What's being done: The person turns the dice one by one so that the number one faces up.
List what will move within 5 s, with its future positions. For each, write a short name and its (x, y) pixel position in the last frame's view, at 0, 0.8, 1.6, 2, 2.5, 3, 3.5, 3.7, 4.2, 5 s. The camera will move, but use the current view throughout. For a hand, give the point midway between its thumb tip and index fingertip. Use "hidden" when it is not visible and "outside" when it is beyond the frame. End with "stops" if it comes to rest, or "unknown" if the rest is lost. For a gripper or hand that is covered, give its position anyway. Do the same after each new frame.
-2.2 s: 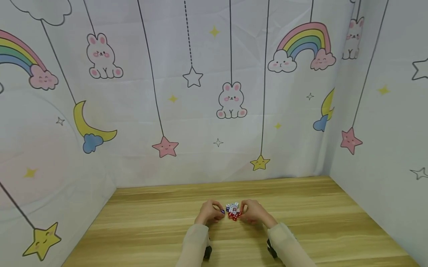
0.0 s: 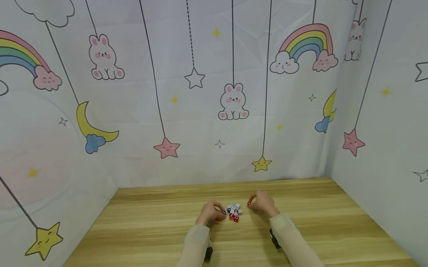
right hand: (245, 204) (237, 207) (236, 212) (236, 212) (237, 213) (239, 213) (237, 212) stops

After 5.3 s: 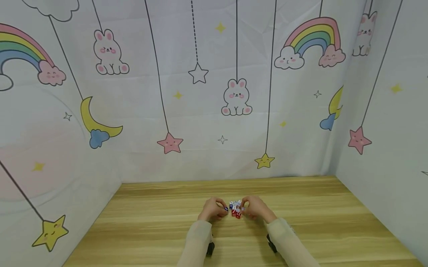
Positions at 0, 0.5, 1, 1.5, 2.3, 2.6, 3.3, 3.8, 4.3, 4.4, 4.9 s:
small white die: (243, 209) (243, 209) (244, 209) (244, 210) (245, 209) (246, 210) (248, 205) (249, 197) (247, 199) stops
right hand: (237, 209) (238, 209) (240, 209) (239, 210) (242, 209) (243, 210) (244, 206) (244, 197) stops

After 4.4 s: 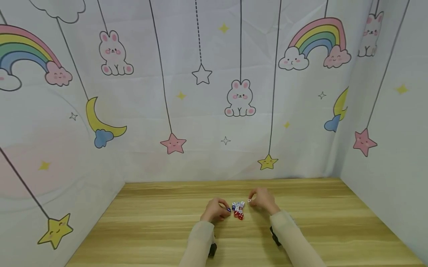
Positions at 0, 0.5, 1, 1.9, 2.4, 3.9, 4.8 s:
red die: (241, 217) (241, 217) (241, 217) (241, 216) (245, 217) (245, 198) (247, 201)
right hand: (246, 200) (246, 201) (240, 204) (237, 215) (241, 215) (241, 198) (241, 200)

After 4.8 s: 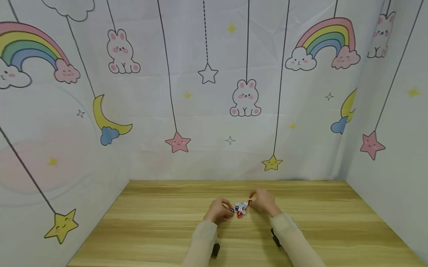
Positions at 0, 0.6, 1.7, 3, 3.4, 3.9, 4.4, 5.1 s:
small white die: hidden hidden (250, 211) (250, 213) (250, 214) (258, 211) (273, 205) (274, 205)
right hand: (245, 200) (242, 203) (246, 211) (245, 212) (245, 213) (253, 210) (268, 206) (269, 206)

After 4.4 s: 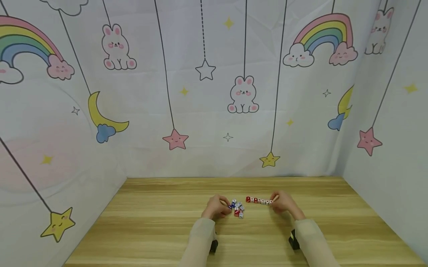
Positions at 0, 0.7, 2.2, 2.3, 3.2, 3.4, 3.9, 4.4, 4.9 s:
right hand: (266, 203) (267, 202) (244, 204) (242, 205) unknown

